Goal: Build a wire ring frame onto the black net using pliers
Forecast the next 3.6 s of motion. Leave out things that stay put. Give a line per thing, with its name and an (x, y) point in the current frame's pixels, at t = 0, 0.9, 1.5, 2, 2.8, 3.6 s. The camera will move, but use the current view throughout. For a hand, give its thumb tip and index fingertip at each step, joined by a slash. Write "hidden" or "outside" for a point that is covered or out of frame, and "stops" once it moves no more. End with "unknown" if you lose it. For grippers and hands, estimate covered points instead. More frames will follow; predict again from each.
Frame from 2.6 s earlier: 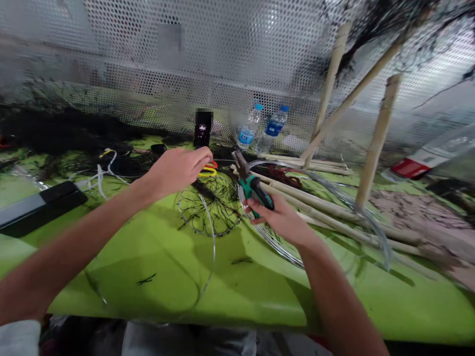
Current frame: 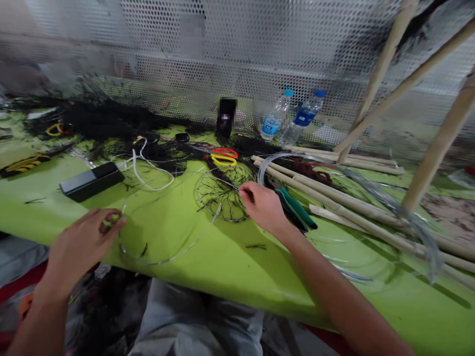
curved length of silver wire: (174, 218) (230, 180) (214, 206) (203, 208) (210, 213) (206, 207)
left hand: (124, 219)/(119, 216) (196, 165)/(200, 169) (185, 197)/(188, 182) (182, 196)/(181, 191) (171, 201)/(168, 180) (202, 252)/(214, 250)
right hand: (241, 192)/(239, 195) (282, 176)/(280, 182) (278, 195)/(271, 203) (252, 214)/(252, 209) (261, 184)/(254, 187) (246, 230)/(244, 230)

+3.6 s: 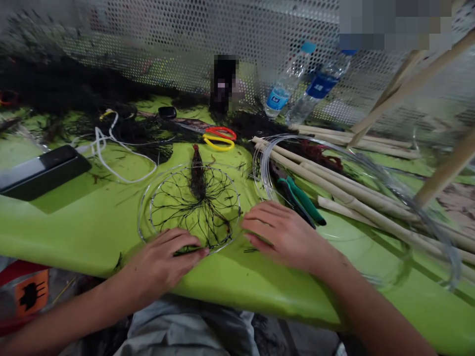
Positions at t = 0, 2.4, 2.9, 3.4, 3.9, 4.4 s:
green-handled pliers: (295, 194) (295, 194) (295, 194) (291, 189) (288, 184) (319, 192)
black net on wire ring: (197, 206) hidden (190, 225) (171, 232) (189, 227) (198, 218)
curved length of silver wire: (193, 210) (202, 195) (200, 133) (194, 165) (193, 151) (193, 151)
right hand: (244, 233)/(242, 231) (277, 211)/(271, 216) (255, 150)/(247, 169) (248, 182)/(246, 184) (281, 194)/(296, 190) (312, 178)/(305, 185)

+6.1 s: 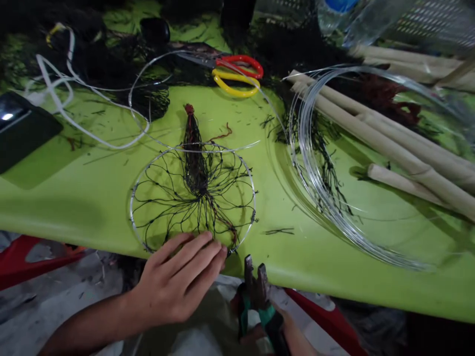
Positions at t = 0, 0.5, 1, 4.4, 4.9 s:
green-handled pliers: hidden (259, 296) (263, 283) hidden hidden
black net on wire ring: (194, 198) (182, 203) hidden (198, 166) (209, 168)
left hand: (215, 262)/(225, 253) (222, 281)/(223, 249) unknown

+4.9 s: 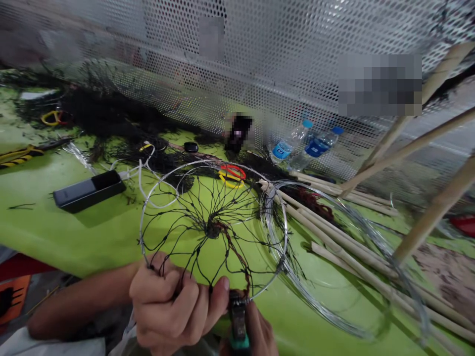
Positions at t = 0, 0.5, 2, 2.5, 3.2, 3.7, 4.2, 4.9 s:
green-handled pliers: hidden (240, 315) (257, 263) stops
black net on wire ring: (214, 229) (206, 217) (238, 194) (271, 196) (272, 201) (284, 184) (282, 177) (349, 178)
left hand: (151, 249)/(160, 244) (206, 250)/(213, 240) (197, 152)/(208, 150) (217, 144)/(239, 137) (218, 147)/(231, 146) (223, 162)/(249, 156) (222, 198)/(235, 181) (233, 202)/(236, 188)

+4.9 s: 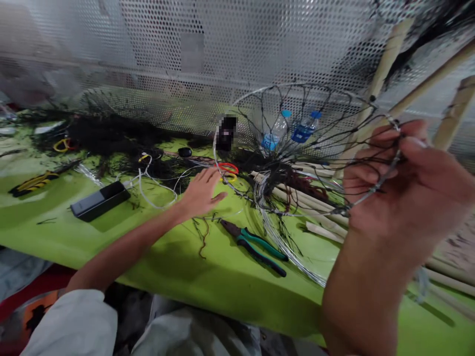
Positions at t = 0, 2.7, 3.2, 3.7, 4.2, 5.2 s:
black net on wire ring: (304, 153) hidden (349, 173) (397, 123) (219, 176) (216, 155)
curved length of silver wire: (200, 185) (209, 196) (209, 181) (211, 163) (213, 170) (213, 153)
left hand: (225, 194)/(227, 181) (185, 177)/(180, 171) (181, 149)/(184, 153) (183, 122)/(191, 127) (184, 140)/(191, 143) (169, 109)/(179, 129)

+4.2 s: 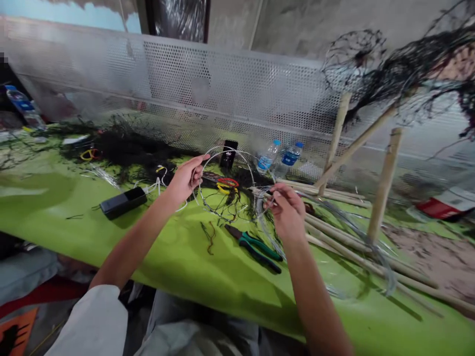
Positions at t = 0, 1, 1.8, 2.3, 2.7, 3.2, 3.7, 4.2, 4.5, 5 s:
black net on wire ring: (228, 185) (227, 168) (214, 242) (213, 244) (210, 235) (206, 240) stops
curved length of silver wire: (223, 180) (226, 166) (212, 246) (218, 244) (215, 242) (212, 245) (211, 244) stops
left hand: (204, 156)/(208, 159) (206, 136)/(208, 149) (192, 217)/(192, 212) (188, 220)/(189, 214) (201, 243)/(207, 230) (221, 279)/(225, 273) (220, 278)/(225, 274) (222, 276)/(227, 272) stops
right hand: (272, 190)/(274, 187) (247, 168)/(264, 147) (244, 238)/(249, 219) (238, 284)/(238, 266) (235, 286)/(229, 282) (242, 271)/(239, 268) (240, 266)/(241, 266) (234, 268)/(247, 276) (234, 269)/(243, 287) (236, 270)/(240, 290)

